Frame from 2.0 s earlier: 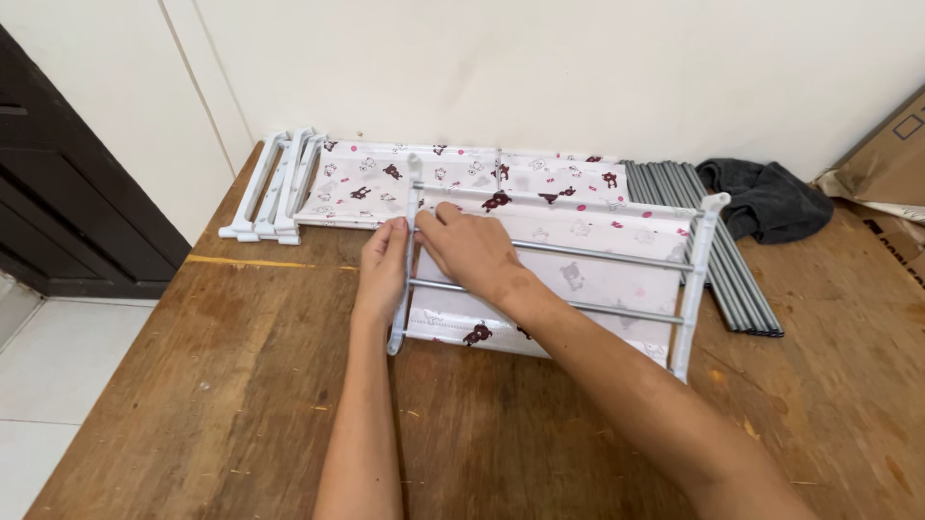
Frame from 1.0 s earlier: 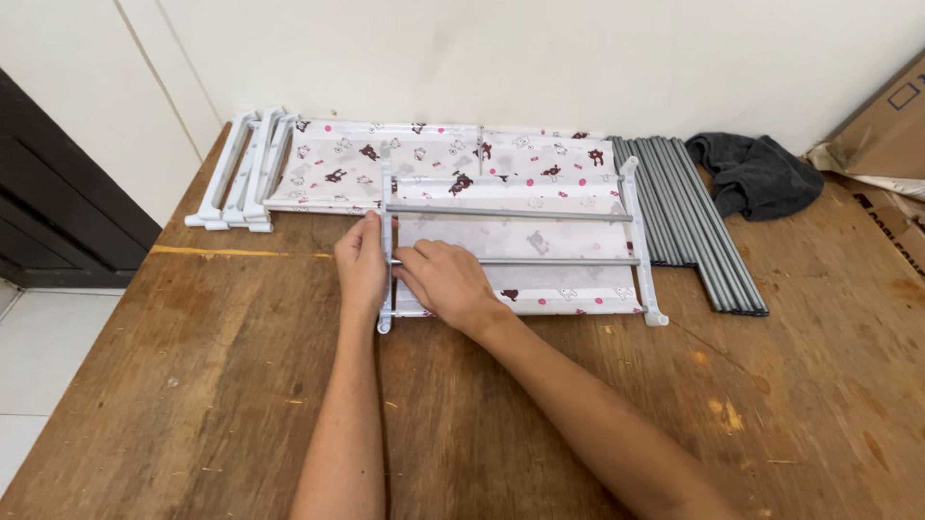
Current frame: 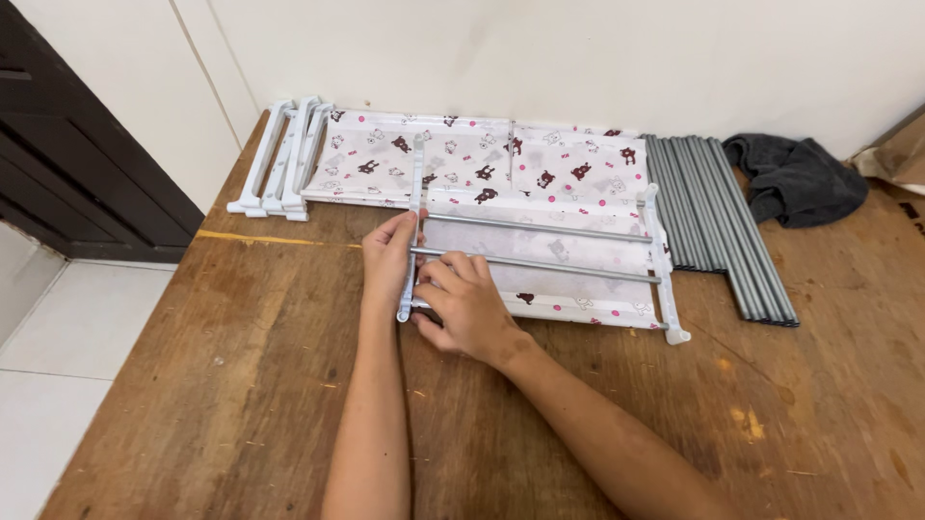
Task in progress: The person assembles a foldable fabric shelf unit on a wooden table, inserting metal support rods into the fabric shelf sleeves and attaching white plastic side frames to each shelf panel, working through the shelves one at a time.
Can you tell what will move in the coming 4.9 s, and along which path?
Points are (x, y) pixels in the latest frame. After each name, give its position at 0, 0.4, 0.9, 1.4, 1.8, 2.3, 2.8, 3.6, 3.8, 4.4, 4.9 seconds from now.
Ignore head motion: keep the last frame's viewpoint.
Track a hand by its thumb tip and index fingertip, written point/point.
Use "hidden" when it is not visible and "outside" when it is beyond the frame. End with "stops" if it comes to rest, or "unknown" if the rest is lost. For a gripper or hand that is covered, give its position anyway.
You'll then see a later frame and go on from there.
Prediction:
white plastic side frame: (413, 228) (411, 226) (408, 230) (403, 226) (375, 195) (251, 139) (264, 139) (273, 145) stops
white plastic side frame: (662, 264) (662, 264) (662, 264) (662, 264) (662, 264) (662, 264) (662, 264) (662, 264) (662, 264) (687, 287) (756, 193)
bear-print fabric shelf sleeve: (538, 260) (538, 260) (538, 260) (538, 260) (538, 260) (538, 260) (538, 260) (538, 260) (538, 260) (538, 260) (589, 187)
gray metal rod: (535, 199) (535, 199) (535, 199) (535, 199) (535, 199) (535, 199) (535, 199) (535, 199) (535, 199) (535, 199) (600, 113)
gray metal rod: (538, 227) (538, 227) (538, 227) (538, 227) (538, 227) (538, 227) (538, 227) (538, 227) (538, 227) (538, 227) (591, 167)
gray metal rod: (536, 266) (536, 266) (536, 266) (536, 266) (536, 266) (536, 266) (536, 266) (536, 266) (536, 266) (536, 266) (588, 220)
gray metal rod: (538, 316) (538, 316) (538, 316) (538, 316) (538, 316) (538, 316) (538, 316) (538, 316) (538, 316) (538, 316) (591, 264)
left hand: (411, 216)/(424, 214) (408, 219)/(422, 211) (404, 221)/(419, 213) (392, 217)/(409, 209) (375, 197)/(372, 188) (254, 134)/(243, 138) (267, 138)/(255, 141) (312, 113)/(304, 105) (417, 170)/(411, 161) (452, 231)/(432, 230) (456, 188)/(431, 166)
right hand: (420, 318)/(419, 295) (410, 312)/(412, 303) (412, 314)/(418, 303) (417, 313)/(422, 298) (434, 292)/(423, 278) (420, 290)/(417, 283) (421, 282)/(416, 277) (422, 280)/(421, 277) (478, 232)/(475, 224) (670, 271)/(688, 285) (733, 182)/(734, 175)

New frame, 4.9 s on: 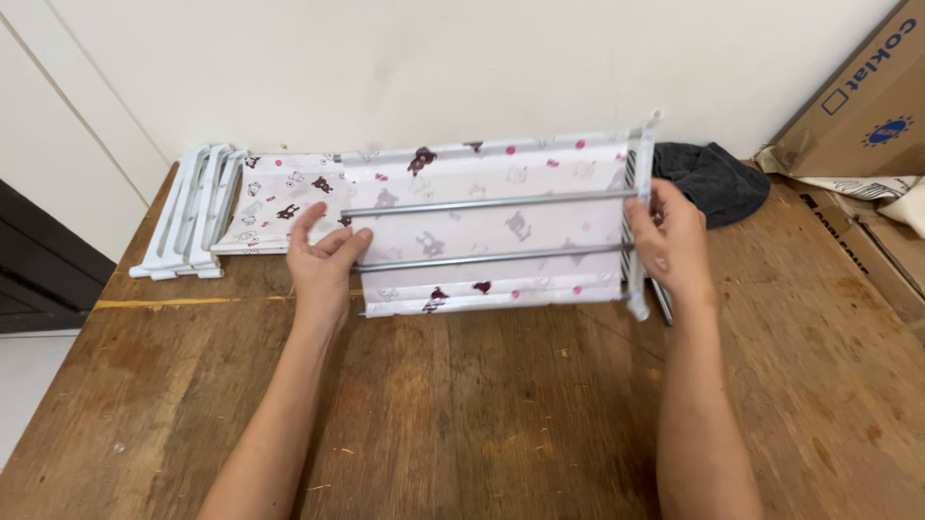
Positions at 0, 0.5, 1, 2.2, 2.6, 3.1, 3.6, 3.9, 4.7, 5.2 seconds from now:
white plastic side frame: (639, 217) (730, 207) (745, 213) (733, 209) (687, 207) (605, 214) (491, 206) (462, 240) (353, 201) (387, 204)
bear-print fabric shelf sleeve: (488, 224) (387, 210) (174, 97) (343, 203) (334, 197) stops
gray metal rod: (491, 149) (578, 127) (618, 109) (601, 122) (551, 127) (549, 39) (485, 35) (541, 52) (571, 134) (544, 255)
gray metal rod: (488, 204) (573, 183) (605, 164) (591, 172) (547, 178) (482, 66) (423, 60) (468, 74) (522, 76) (545, 204)
gray metal rod: (488, 259) (566, 240) (586, 221) (577, 226) (536, 235) (442, 129) (355, 91) (400, 99) (428, 54) (522, 151)
gray metal rod: (491, 305) (567, 291) (580, 275) (576, 279) (537, 288) (412, 186) (264, 104) (320, 107) (363, 21) (503, 100)
left hand: (364, 236)/(335, 217) (280, 209)/(279, 217) (69, 30)/(70, 34) (363, 242)/(354, 222) (361, 241)/(344, 217) (447, 251)/(420, 196) (407, 200)/(423, 204) (386, 197)/(398, 205) (361, 205)/(392, 221) (387, 217)/(410, 237)
right hand: (631, 201)/(633, 193) (718, 188)/(705, 187) (738, 191)/(731, 191) (723, 194)/(714, 196) (680, 192)/(671, 187) (610, 189)/(600, 192) (592, 152)/(578, 150) (546, 176)/(524, 195) (426, 249)/(424, 245) (432, 283)/(419, 261)

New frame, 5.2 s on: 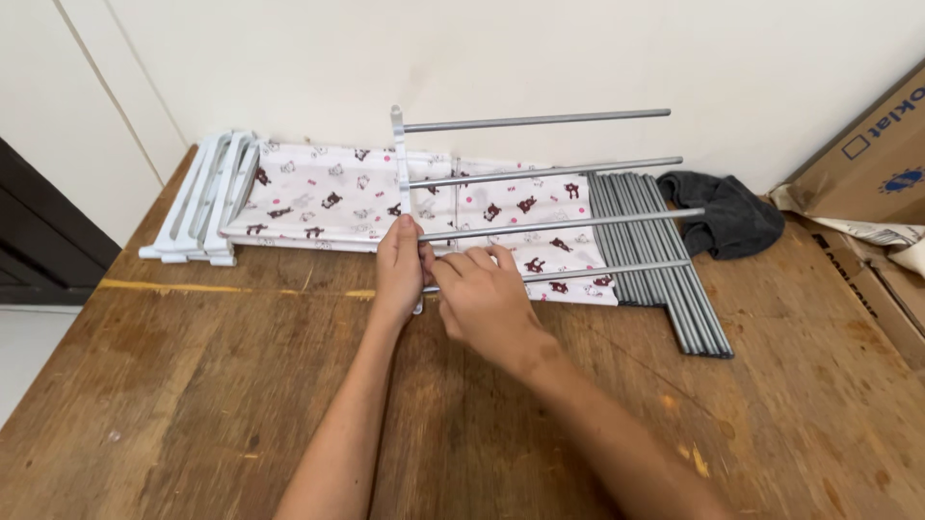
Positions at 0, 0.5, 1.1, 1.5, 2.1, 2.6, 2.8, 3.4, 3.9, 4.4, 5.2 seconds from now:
white plastic side frame: (406, 209) (398, 222) (388, 221) (388, 221) (393, 221) (403, 224) (410, 230) (404, 230) (399, 226) (390, 224) (402, 228)
gray metal rod: (558, 276) (579, 254) (678, 205) (692, 174) (688, 259) (691, 267) (691, 267) (691, 267) (691, 267) (691, 267) hidden
gray metal rod: (561, 225) (561, 215) (532, 205) (541, 205) (542, 221) (554, 234) (571, 255) (559, 269) (577, 290) (710, 225) (691, 266)
gray metal rod: (546, 172) (535, 166) (524, 151) (527, 157) (532, 173) (545, 185) (560, 202) (544, 201) (533, 199) (520, 188) (527, 204)
gray metal rod: (536, 120) (521, 121) (506, 105) (504, 111) (509, 127) (530, 138) (554, 149) (546, 144) (525, 149) (500, 142) (517, 158)
left hand: (403, 223)/(423, 244) (396, 226)/(419, 243) (382, 227)/(408, 243) (385, 226)/(410, 244) (389, 228)/(412, 250) (399, 229)/(420, 250) (403, 234)/(426, 255) (411, 234)/(425, 260) (423, 245)/(426, 258) (392, 228)/(420, 260) (400, 230)/(426, 268)
right hand: (447, 293)/(437, 270) (425, 305)/(437, 284) (705, 126)/(675, 123) (654, 267)/(640, 264) (697, 282)/(700, 275) (577, 283)/(575, 284) (460, 272)/(461, 246) (427, 270)/(447, 255) (502, 277)/(509, 275) (722, 264)/(711, 263) (592, 245)/(601, 228)

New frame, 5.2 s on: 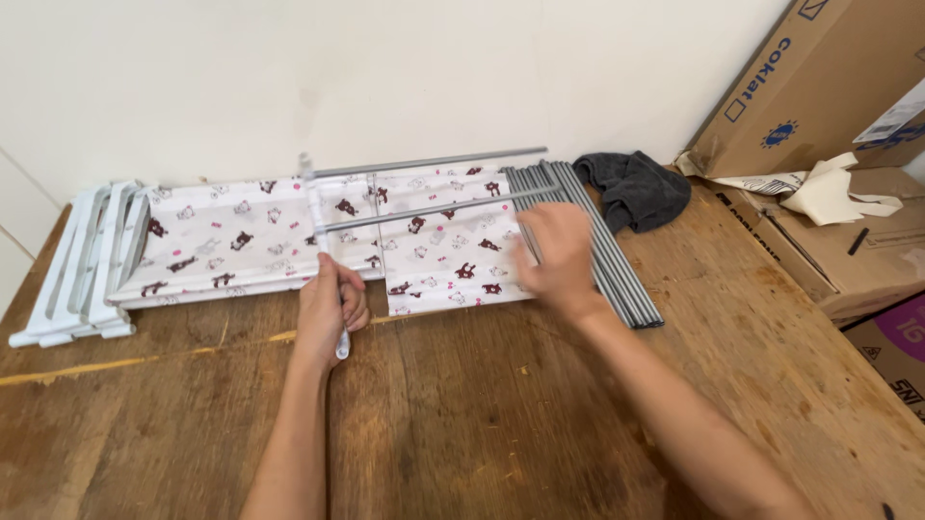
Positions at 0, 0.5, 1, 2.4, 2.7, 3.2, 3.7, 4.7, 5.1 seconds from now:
white plastic side frame: (324, 253) (342, 256) (317, 256) (309, 254) (331, 253) (352, 263) (328, 261) (311, 260) (313, 263)
gray metal rod: (442, 208) (486, 237) (506, 259) (609, 240) (602, 245) (602, 245) (602, 245) hidden hidden
gray metal rod: (429, 162) (494, 178) (434, 143) (417, 144) (454, 167) (526, 214) (524, 241) (601, 227) (610, 242)
left hand: (322, 255)/(357, 290) (331, 256)/(363, 297) (354, 268)/(357, 288) (325, 254)/(355, 287) (323, 252)/(366, 295) (345, 259)/(375, 310) (349, 262)/(364, 287) (343, 261)/(360, 280) (341, 263)/(365, 283)
right hand: (517, 237)/(522, 219) (346, 246)/(366, 235) (379, 292)/(386, 277) (571, 236)/(580, 227) (464, 227)/(468, 197) (363, 194)/(371, 187) (376, 279)/(392, 269) (615, 241)/(613, 253) (604, 244)/(614, 230)

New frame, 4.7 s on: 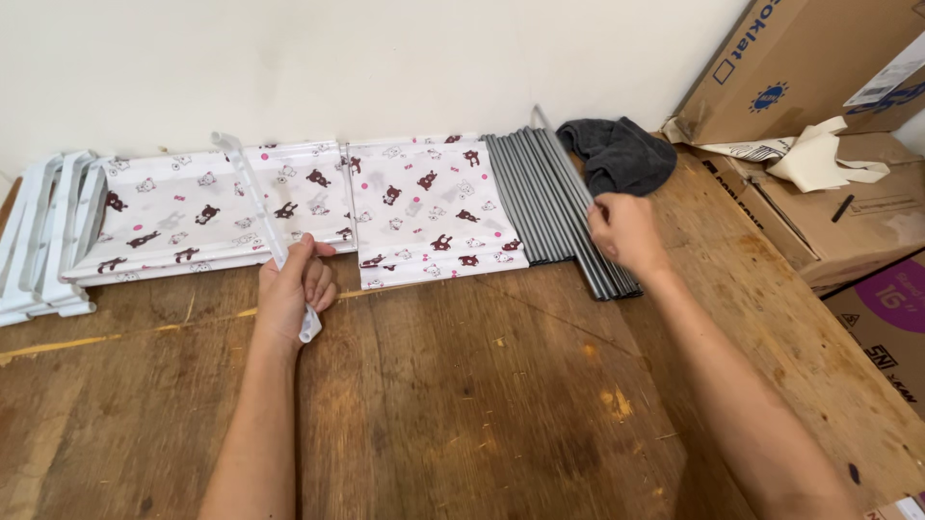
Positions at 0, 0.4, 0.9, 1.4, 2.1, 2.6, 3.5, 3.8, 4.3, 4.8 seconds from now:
white plastic side frame: (272, 235) (275, 238) (278, 213) (20, 220) (31, 234) stops
left hand: (305, 235)/(326, 255) (304, 238)/(332, 259) (272, 226)/(292, 230) (29, 220)/(16, 233) (91, 204)/(49, 194) (301, 275)/(299, 292) (314, 308)/(304, 310) (312, 310)/(301, 305) (314, 312)/(307, 307) (293, 303)/(285, 310)
right hand: (594, 209)/(592, 222) (583, 213)/(594, 198) (396, 256)/(396, 237) (399, 256)/(401, 241) (407, 254)/(410, 243) (418, 244)/(418, 230) (447, 279)/(459, 287) (461, 299)/(479, 307) (472, 303)/(486, 303) (473, 283)/(475, 285)

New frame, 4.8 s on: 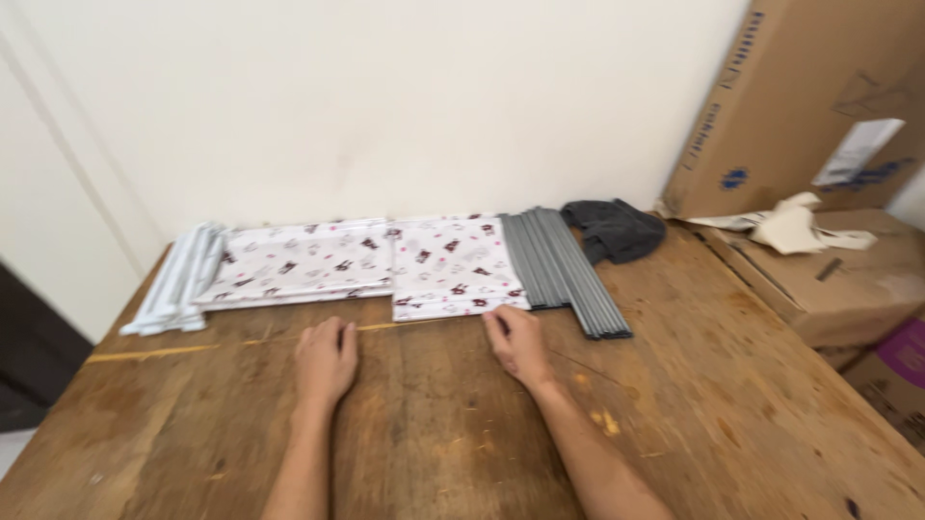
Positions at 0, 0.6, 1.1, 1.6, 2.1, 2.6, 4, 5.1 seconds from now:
white plastic side frame: (175, 277) (175, 277) (166, 282) (260, 225) (429, 310) (391, 322) (386, 318) (363, 313)
gray metal rod: (594, 272) (594, 272) (594, 272) (594, 272) (594, 272) (594, 272) (594, 272) (548, 195)
left hand: (350, 327)/(344, 334) (341, 325)/(336, 331) (196, 300)/(136, 298) (225, 289)/(215, 284) (398, 320)/(404, 308) (387, 320)/(404, 323) (376, 315)/(394, 316) (351, 310)/(368, 301)
right hand: (487, 314)/(490, 317) (465, 314)/(471, 318) (356, 351)/(362, 349) (382, 331)/(384, 335) (426, 306)/(425, 288) (495, 268)/(497, 241) (607, 295)/(614, 289) (570, 243)/(568, 225)

